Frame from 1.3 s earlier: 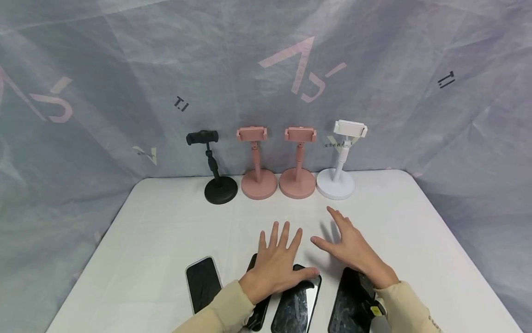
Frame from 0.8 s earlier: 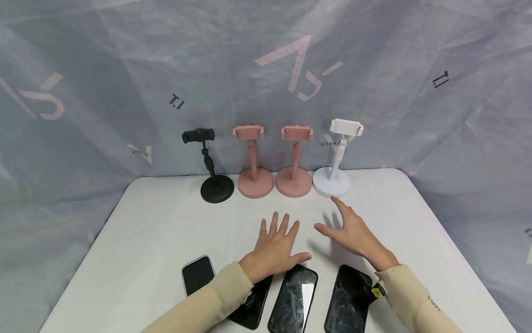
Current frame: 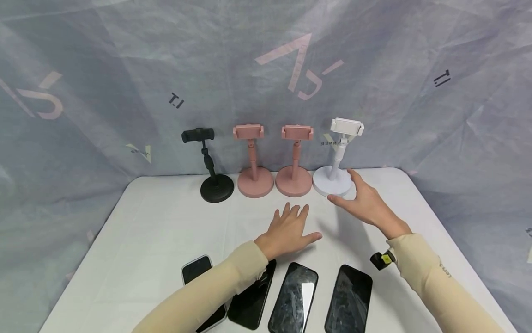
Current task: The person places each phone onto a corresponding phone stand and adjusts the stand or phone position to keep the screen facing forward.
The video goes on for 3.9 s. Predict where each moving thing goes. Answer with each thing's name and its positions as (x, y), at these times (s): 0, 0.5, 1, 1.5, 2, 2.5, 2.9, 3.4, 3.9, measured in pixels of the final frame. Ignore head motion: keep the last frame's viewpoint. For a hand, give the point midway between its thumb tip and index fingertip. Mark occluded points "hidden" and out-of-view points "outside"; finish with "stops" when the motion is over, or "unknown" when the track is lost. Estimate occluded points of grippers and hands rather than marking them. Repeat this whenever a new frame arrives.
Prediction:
left hand: (315, 220) (321, 213) (326, 209) (330, 205) (332, 201) (333, 196) (335, 193) (335, 194) (334, 197)
right hand: (342, 181) (352, 163) (351, 151) (344, 149) (339, 145) (340, 145) (338, 146) (339, 149) (339, 152)

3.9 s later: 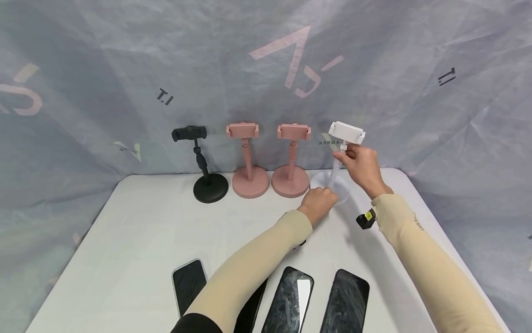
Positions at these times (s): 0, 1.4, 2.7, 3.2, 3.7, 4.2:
white phone stand: (336, 166) (340, 185) (344, 202) (345, 206) (345, 208) (345, 211)
left hand: (331, 199) (334, 215) (333, 230) (333, 235) (334, 238) (334, 242)
right hand: (337, 152) (344, 172) (350, 187) (350, 191) (350, 194) (351, 196)

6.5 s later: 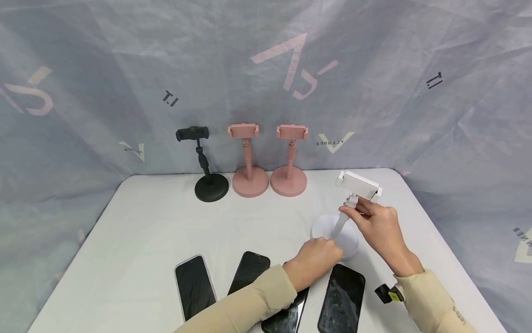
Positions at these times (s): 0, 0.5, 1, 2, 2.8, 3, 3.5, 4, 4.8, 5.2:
black smartphone: (342, 301) (342, 301) (342, 301) (342, 301) (346, 295) (347, 292) (354, 273) (355, 255) (356, 215) (360, 197)
left hand: (333, 256) (331, 265) (330, 305) (325, 312) (325, 314) (327, 315) (342, 289) (339, 268) (338, 230) (341, 212)
right hand: (348, 206) (349, 207) (353, 224) (349, 266) (349, 267) (352, 263) (364, 242) (366, 227) (356, 225) (354, 228)

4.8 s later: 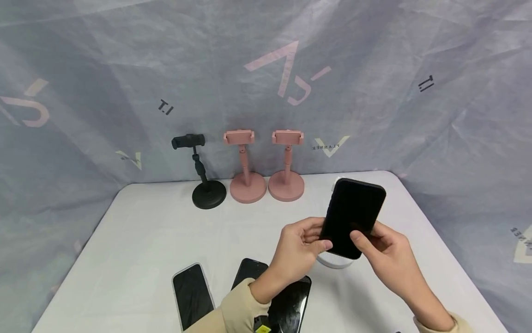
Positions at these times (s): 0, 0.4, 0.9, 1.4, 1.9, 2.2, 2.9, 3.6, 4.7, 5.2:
black smartphone: (352, 218) (355, 200) (369, 189) (365, 189) (365, 188) (365, 190) stops
left hand: (335, 234) (337, 215) (337, 202) (340, 183) (350, 183) (348, 184) stops
right hand: (352, 228) (351, 232) (358, 219) (356, 217) (357, 217) (356, 218) (379, 205) (378, 197) (384, 198) (382, 202)

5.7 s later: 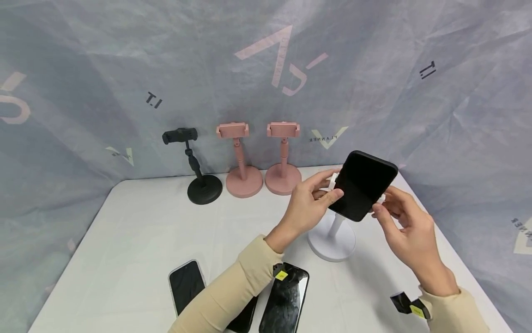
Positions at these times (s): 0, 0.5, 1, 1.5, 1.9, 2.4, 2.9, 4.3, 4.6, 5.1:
left hand: (343, 182) (341, 206) (329, 234) (299, 238) (285, 238) (274, 226) (279, 220) (280, 199) stops
right hand: (381, 198) (377, 206) (342, 236) (320, 243) (309, 237) (300, 222) (295, 204) (284, 154) stops

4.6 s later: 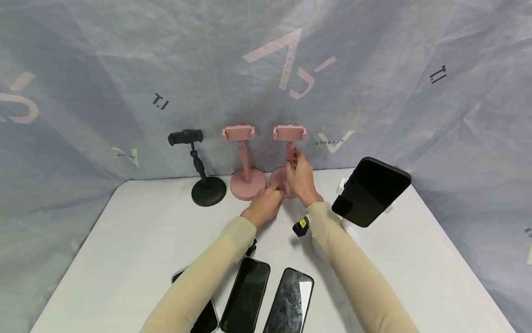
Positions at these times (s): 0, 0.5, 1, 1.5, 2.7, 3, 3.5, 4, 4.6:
pink phone stand: (289, 161) (288, 163) (287, 171) (288, 184) (288, 214) (290, 218) stops
left hand: (283, 199) (283, 199) (283, 208) (280, 220) (285, 248) (287, 254) (289, 256) (289, 276) (282, 316)
right hand: (289, 154) (287, 155) (286, 164) (287, 176) (288, 204) (289, 208) (289, 212) (295, 220) (297, 270)

